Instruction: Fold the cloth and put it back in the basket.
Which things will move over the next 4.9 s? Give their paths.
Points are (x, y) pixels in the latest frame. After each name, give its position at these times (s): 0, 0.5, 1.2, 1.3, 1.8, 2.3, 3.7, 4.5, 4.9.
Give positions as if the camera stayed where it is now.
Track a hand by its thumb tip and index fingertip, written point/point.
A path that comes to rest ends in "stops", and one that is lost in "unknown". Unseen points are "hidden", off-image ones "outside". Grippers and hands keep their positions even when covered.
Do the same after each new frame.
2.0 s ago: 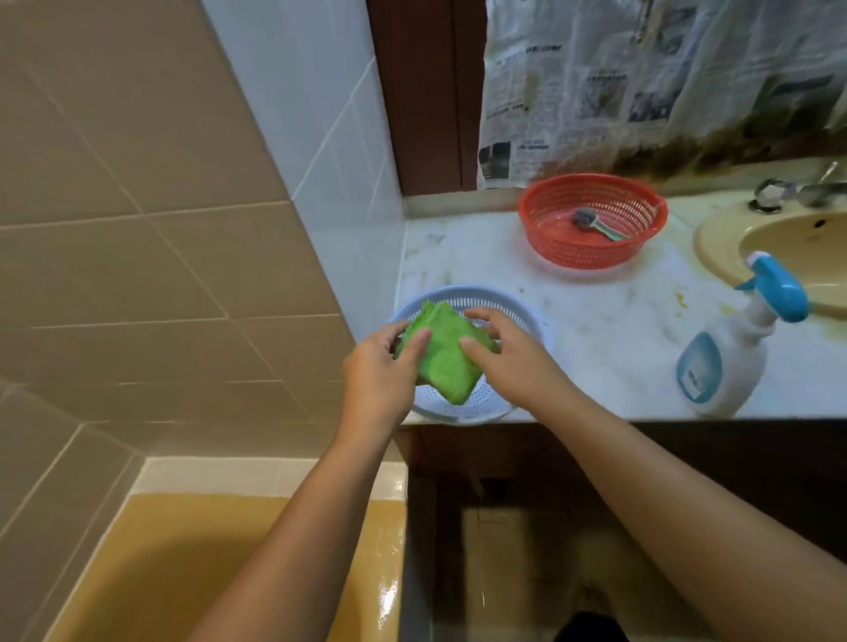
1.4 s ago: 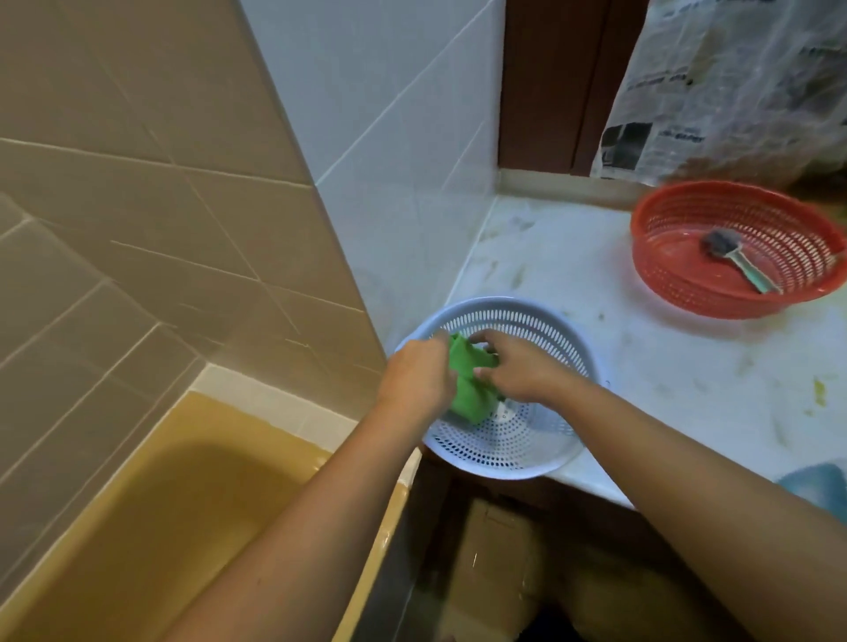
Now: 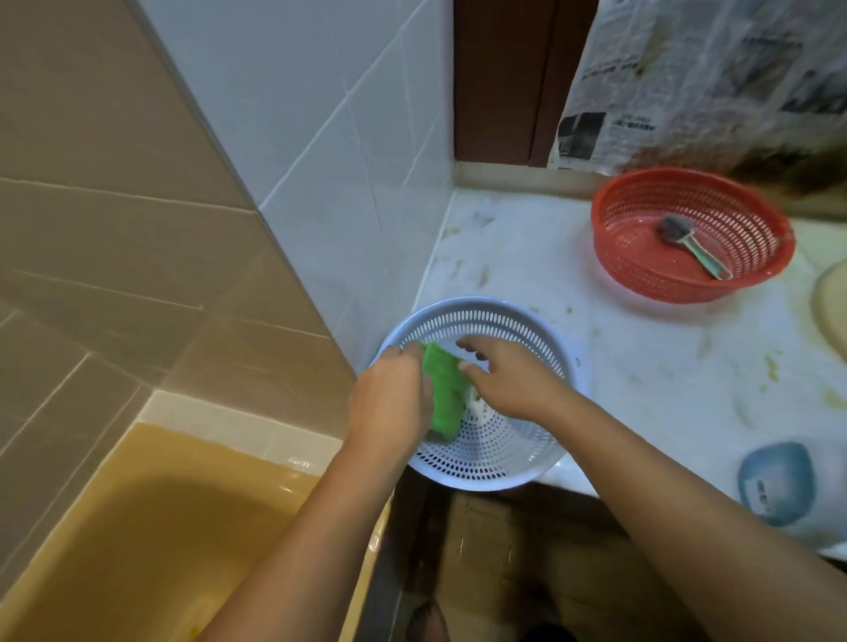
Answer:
green cloth: (443, 390) (430, 390) (430, 390) (430, 390) (430, 390) (430, 390) (433, 388) (418, 380) (435, 371)
white spray bottle with blue trigger: (798, 487) (798, 487) (798, 487) (845, 474) (817, 470) (750, 451) (491, 371) stops
left hand: (420, 371)/(416, 365) (572, 416)/(594, 380) (796, 507)/(796, 456) (816, 513)/(809, 456) outside/(829, 460) (802, 561)/(735, 431) (389, 378)/(402, 354) (376, 394)/(382, 382) (397, 377)/(407, 376)
right hand: (462, 362)/(458, 340) (613, 447)/(615, 402) outside outside outside (840, 506)/outside (457, 425)/(461, 407) (413, 400)/(411, 371) (420, 410)/(420, 392)

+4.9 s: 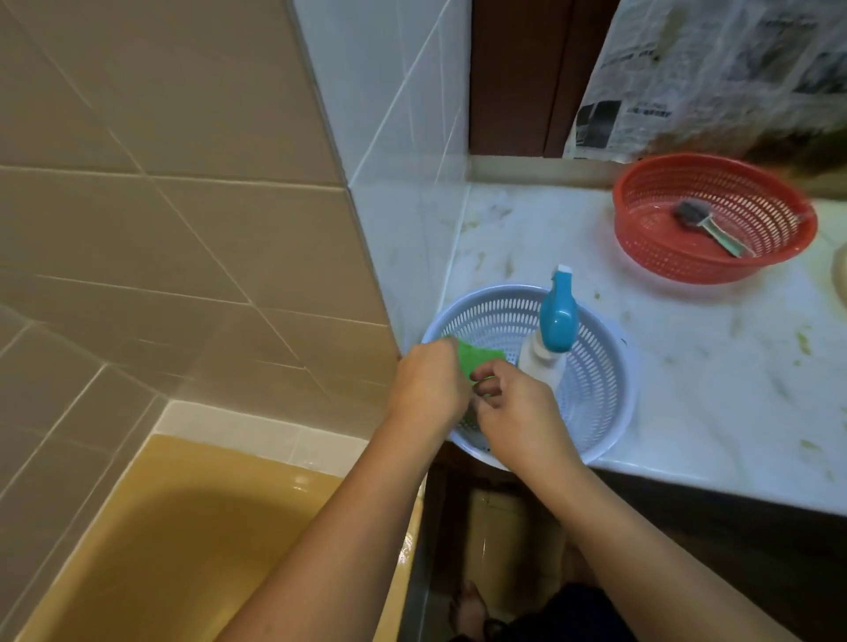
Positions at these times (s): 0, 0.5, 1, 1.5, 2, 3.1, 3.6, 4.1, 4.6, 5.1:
green cloth: (474, 361) (473, 370) (468, 366) (465, 368) (460, 364) (469, 380) (480, 380) (480, 381) (483, 286) (483, 286)
pale blue plastic basket: (528, 377) (528, 377) (528, 377) (528, 377) (528, 377) (528, 377) (528, 377) (528, 377) (528, 377) (523, 352)
left hand: (444, 367)/(452, 365) (487, 345)/(471, 353) (459, 343)/(469, 330) (447, 326)/(461, 316) (459, 341)/(464, 336) (445, 370)/(450, 362) (450, 371)/(460, 361) (457, 369)/(465, 363) (472, 404)/(479, 381) (479, 380)/(482, 359)
right hand: (471, 398)/(470, 379) (480, 397)/(476, 380) (472, 398)/(472, 382) (453, 401)/(452, 372) (459, 399)/(453, 397) (535, 388)/(574, 358) (533, 362)/(547, 315) (533, 358)/(540, 313) (553, 416)/(563, 371) (553, 395)/(559, 360)

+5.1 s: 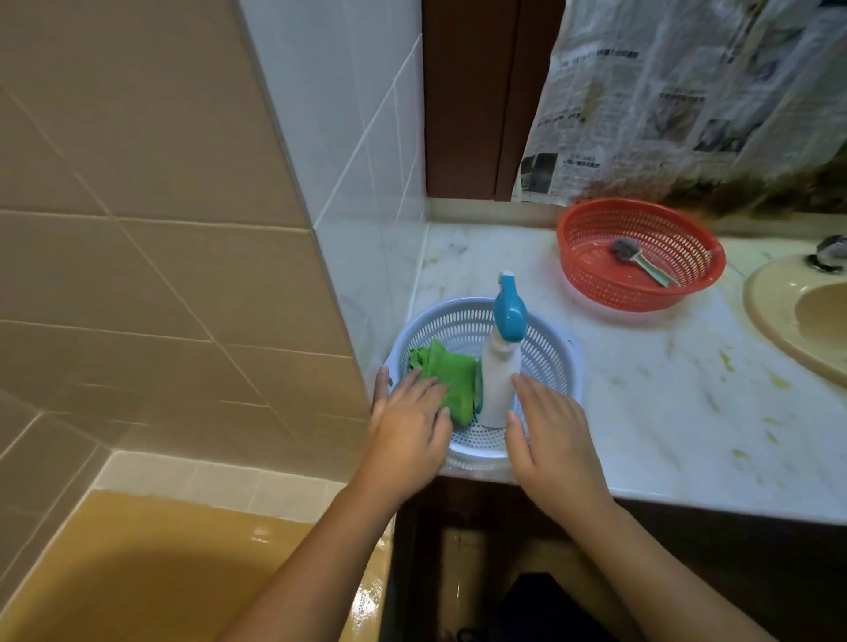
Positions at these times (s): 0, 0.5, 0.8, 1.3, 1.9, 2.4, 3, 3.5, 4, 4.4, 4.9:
white spray bottle with blue trigger: (502, 359) (502, 359) (502, 359) (518, 222) (500, 266) (504, 255) (507, 245) (515, 164) stops
pale blue plastic basket: (483, 379) (484, 309) (485, 283) (488, 280) (486, 279) (489, 278) (489, 279) (490, 270) (491, 240) (491, 224) (491, 220)
left hand: (443, 407)/(445, 388) (450, 330)/(448, 313) (452, 306)/(447, 293) (444, 289)/(449, 284) (443, 306)/(443, 291) (454, 292)/(450, 261) (452, 287)/(450, 275) (468, 293)/(459, 276) (468, 262)/(464, 251) (469, 245)/(465, 242) (468, 241)/(465, 238)
right hand: (513, 418)/(517, 385) (513, 334)/(513, 314) (510, 307)/(513, 283) (501, 285)/(508, 253) (528, 287)/(528, 268) (492, 278)/(505, 256) (489, 274)/(502, 253) (508, 295)/(513, 279) (505, 261)/(511, 256) (504, 246)/(508, 236) (504, 241)/(508, 231)

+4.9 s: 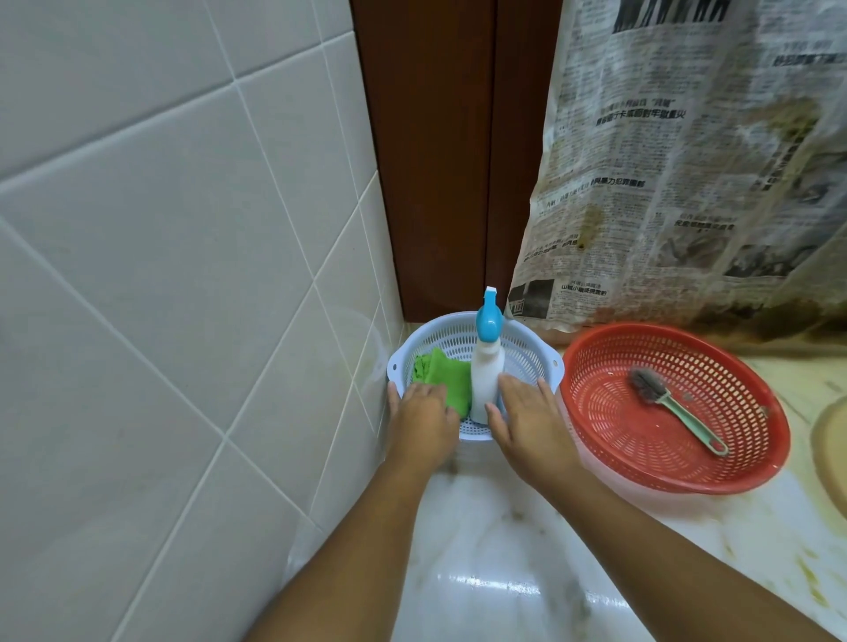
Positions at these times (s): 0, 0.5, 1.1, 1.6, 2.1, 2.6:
left hand: (447, 404)/(444, 392) (449, 394)/(444, 374) (506, 371)/(481, 342) (503, 372)/(481, 348) (460, 401)/(465, 375) (463, 405)/(460, 386)
right hand: (491, 407)/(497, 387) (490, 382)/(500, 368) (478, 322)/(495, 333) (476, 323)/(495, 335) (507, 390)/(514, 407) (502, 411)/(507, 413)

